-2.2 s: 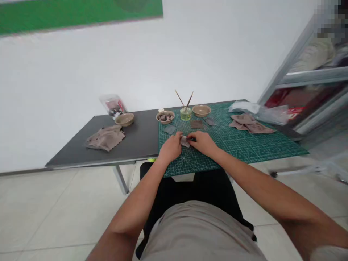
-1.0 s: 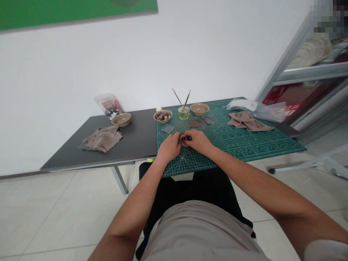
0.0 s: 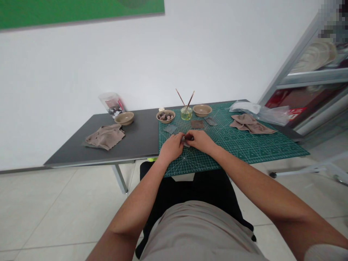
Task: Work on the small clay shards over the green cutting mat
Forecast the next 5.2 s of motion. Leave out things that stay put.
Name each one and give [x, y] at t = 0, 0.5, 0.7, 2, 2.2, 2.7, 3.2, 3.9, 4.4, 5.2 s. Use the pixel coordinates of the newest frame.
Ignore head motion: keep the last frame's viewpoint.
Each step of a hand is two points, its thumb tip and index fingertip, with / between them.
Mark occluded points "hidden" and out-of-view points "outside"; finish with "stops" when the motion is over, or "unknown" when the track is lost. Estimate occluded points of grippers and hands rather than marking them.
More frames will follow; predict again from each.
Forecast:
gray sandpaper piece: [185, 141] [186, 140] [186, 142] [186, 135] [182, 137] [177, 137] [179, 137] [179, 136] [177, 137] [186, 134]
small dark brown clay shard: hidden [181, 140] [180, 139] [175, 138] [175, 138] [172, 138] stops
left hand: [182, 142]/[185, 138] [184, 143]/[186, 138] [184, 142]/[185, 137] [179, 140]/[178, 140] [179, 141]/[178, 140] [177, 140]/[176, 141] [177, 139]/[176, 138] [177, 138]/[176, 136] [177, 140]/[175, 141] [176, 137]/[175, 135]
right hand: [188, 142]/[185, 139] [188, 140]/[186, 138] [185, 140]/[184, 136] [187, 137]/[184, 135] [184, 140]/[178, 135] [183, 142]/[176, 135] [182, 141]/[177, 133] [183, 140]/[177, 132] [182, 142]/[175, 135] [187, 137]/[182, 131]

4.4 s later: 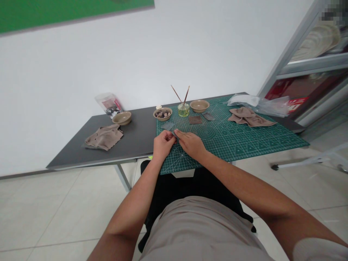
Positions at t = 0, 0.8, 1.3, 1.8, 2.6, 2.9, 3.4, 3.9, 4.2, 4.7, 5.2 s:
gray sandpaper piece: [175, 134] [184, 131] [180, 132] [179, 134] [180, 134] [181, 134] [180, 135] [181, 135] [180, 135] [181, 134] [183, 134]
left hand: [175, 137]/[173, 138] [174, 134]/[173, 132] [176, 136]/[175, 129] [176, 137]/[177, 131] [175, 137]/[178, 134] [175, 138]/[178, 135] [175, 138]/[176, 134] [175, 138]/[177, 136] [176, 138]/[177, 136] [176, 138]/[177, 136] [176, 136]/[177, 132]
right hand: [180, 139]/[173, 132] [185, 134]/[180, 128] [184, 135]/[177, 129] [180, 137]/[176, 135] [180, 137]/[177, 134] [179, 137]/[177, 136] [179, 137]/[176, 137] [179, 137]/[177, 137] [179, 137]/[178, 137] [179, 137]/[178, 136] [182, 135]/[181, 134]

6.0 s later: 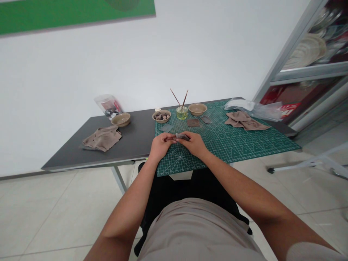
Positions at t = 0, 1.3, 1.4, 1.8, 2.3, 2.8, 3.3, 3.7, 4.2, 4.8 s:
right hand: [177, 140]/[176, 138] [177, 140]/[176, 139] [178, 141]/[177, 139] [184, 133]/[186, 126] [174, 142]/[175, 138] [183, 140]/[180, 140] [180, 142]/[177, 142] [182, 142]/[181, 142] [184, 146]/[181, 146] [183, 145]/[182, 146]

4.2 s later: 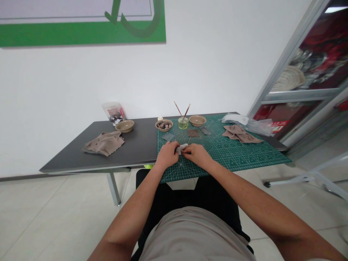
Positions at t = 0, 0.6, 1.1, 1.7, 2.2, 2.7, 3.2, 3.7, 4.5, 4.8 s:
left hand: [176, 151]/[179, 148] [177, 151]/[180, 149] [177, 151]/[181, 148] [177, 152]/[181, 148] [176, 151]/[181, 141] [176, 151]/[180, 142] [175, 151]/[178, 149] stops

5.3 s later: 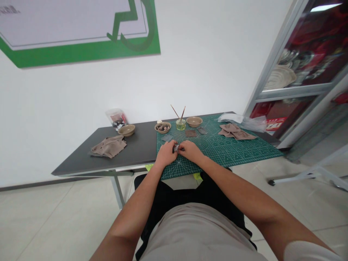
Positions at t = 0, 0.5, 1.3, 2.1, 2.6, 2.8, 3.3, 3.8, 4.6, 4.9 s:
gray sandpaper piece: [177, 148] [177, 149] [181, 146] [183, 140] [183, 141] [182, 142] [179, 143] [177, 144] stops
right hand: [180, 150]/[180, 152] [178, 150]/[178, 151] [182, 144]/[182, 142] [184, 142]/[183, 141] [182, 144]/[180, 139] [183, 143]/[181, 143] [182, 144]/[179, 143] [181, 147]/[175, 143] [182, 150]/[173, 143] [182, 150]/[173, 143]

